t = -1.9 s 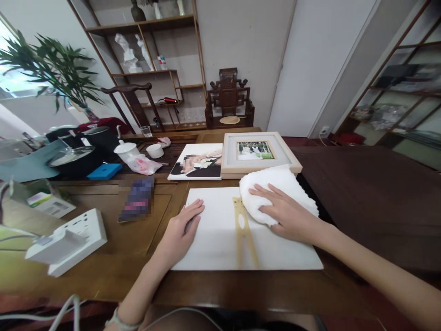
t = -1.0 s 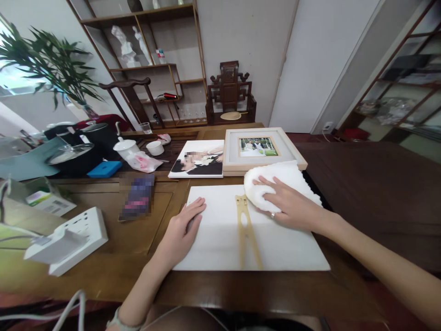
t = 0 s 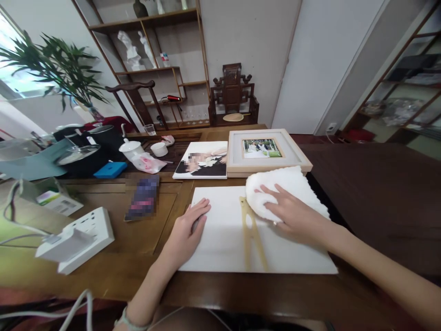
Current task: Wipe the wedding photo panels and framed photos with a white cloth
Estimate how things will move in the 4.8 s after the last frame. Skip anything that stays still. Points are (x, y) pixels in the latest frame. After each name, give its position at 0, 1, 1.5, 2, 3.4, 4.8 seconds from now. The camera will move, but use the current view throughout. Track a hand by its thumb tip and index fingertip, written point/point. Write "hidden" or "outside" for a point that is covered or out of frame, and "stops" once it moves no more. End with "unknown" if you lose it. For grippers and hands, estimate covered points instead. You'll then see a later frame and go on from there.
white cloth: (283, 194) (280, 225) (274, 200) (274, 267) (223, 231) (311, 200)
left hand: (207, 217)/(214, 208) (208, 217)/(214, 207) (209, 217)/(214, 207) (208, 217)/(214, 207) (194, 212)/(201, 195) (207, 217)/(212, 205)
right hand: (280, 221)/(265, 217) (271, 262)/(257, 256) (266, 217)/(252, 212) (241, 307)/(237, 285) (213, 275)/(204, 268) (315, 211)/(297, 210)

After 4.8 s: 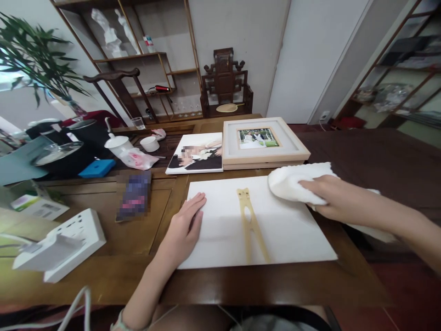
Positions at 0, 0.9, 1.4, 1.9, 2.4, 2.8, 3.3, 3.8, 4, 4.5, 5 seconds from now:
white cloth: (310, 188) (328, 256) (281, 180) (276, 184) (272, 189) (286, 254) (262, 197) (257, 221) (248, 188) (242, 234) (222, 238)
left hand: (203, 213)/(208, 200) (205, 212)/(211, 201) (205, 212)/(210, 201) (204, 212)/(209, 200) (203, 212)/(208, 201) (204, 212)/(209, 201) (204, 213)/(209, 200) (203, 212)/(208, 199) (203, 213)/(207, 198) (203, 213)/(206, 198) (190, 207)/(198, 193)
right hand: (314, 200)/(296, 200) (333, 288)/(314, 303) (285, 207)/(273, 209) unknown

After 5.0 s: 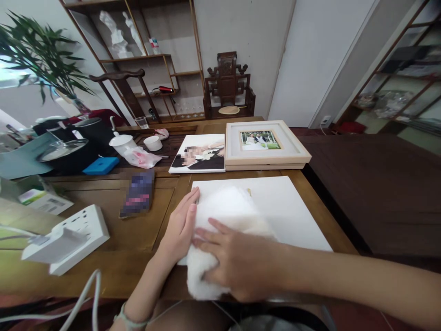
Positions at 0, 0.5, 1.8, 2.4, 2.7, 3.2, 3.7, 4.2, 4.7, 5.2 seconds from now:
white cloth: (224, 235) (244, 192) (287, 184) (323, 249) (287, 185) (319, 245) (279, 185) (276, 247) (260, 186) (252, 248)
left hand: (194, 204)/(201, 191) (207, 211)/(209, 198) stops
right hand: (221, 279)/(207, 271) (237, 217)/(233, 214) (290, 208)/(279, 208) (341, 283)/(325, 291) (277, 209)/(278, 211) (332, 290)/(323, 299) (263, 198)/(257, 200) (275, 296)/(257, 286) (249, 212)/(238, 204) (254, 312)/(238, 296)

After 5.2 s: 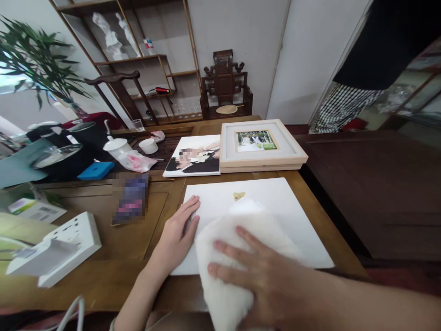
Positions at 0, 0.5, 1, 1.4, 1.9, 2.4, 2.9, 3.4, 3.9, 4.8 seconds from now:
white cloth: (245, 257) (238, 201) (243, 222) (222, 226) (241, 213) (218, 187) (287, 191) (230, 185) (297, 194) (289, 200)
left hand: (199, 217)/(202, 203) (198, 217)/(201, 202) (195, 218)/(203, 202) (191, 215)/(195, 197) (198, 219)/(205, 204) (197, 216)/(205, 205) (198, 216)/(204, 204) (198, 216)/(204, 206) (199, 217)/(201, 199) unknown
right hand: (245, 329)/(229, 311) (229, 236)/(209, 225) (236, 268)/(217, 250) (213, 279)/(194, 266) (243, 251)/(228, 241) (209, 202)/(200, 195) (269, 195)/(261, 190) (212, 195)/(205, 190) (283, 209)/(281, 202) (293, 224)/(278, 221)

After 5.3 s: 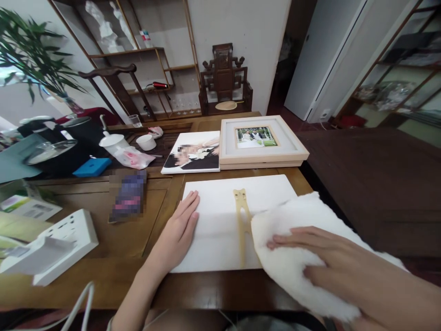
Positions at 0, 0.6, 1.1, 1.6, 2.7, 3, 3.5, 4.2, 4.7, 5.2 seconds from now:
white cloth: (310, 252) (269, 193) (264, 204) (266, 256) (245, 240) (236, 203) (237, 240) (223, 185) (302, 196) (292, 192)
right hand: (342, 294)/(303, 286) (262, 223)/(247, 216) (267, 237)/(247, 232) (245, 298)/(236, 293) (232, 292)/(219, 276) (216, 232)/(206, 214) (244, 294)/(229, 281) (207, 196)/(204, 193) (278, 197)/(272, 196) (282, 202)/(273, 199)

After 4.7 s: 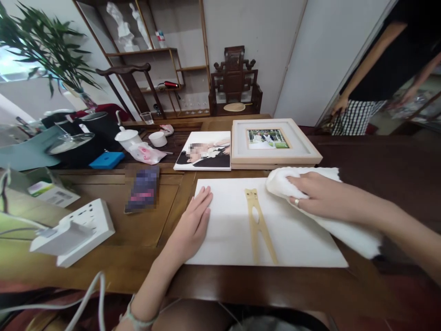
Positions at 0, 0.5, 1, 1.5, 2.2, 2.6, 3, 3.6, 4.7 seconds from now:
white cloth: (317, 198) (306, 194) (331, 249) (297, 184) (306, 203) (311, 223) (301, 192) (297, 247) (262, 196)
right hand: (293, 197)/(286, 196) (296, 203)/(286, 199) (339, 288)/(330, 291) (289, 201)/(279, 192) (304, 223)/(284, 215) (322, 261)/(295, 256) (303, 215)/(281, 216) (290, 274)/(288, 284) (269, 226)/(241, 219)

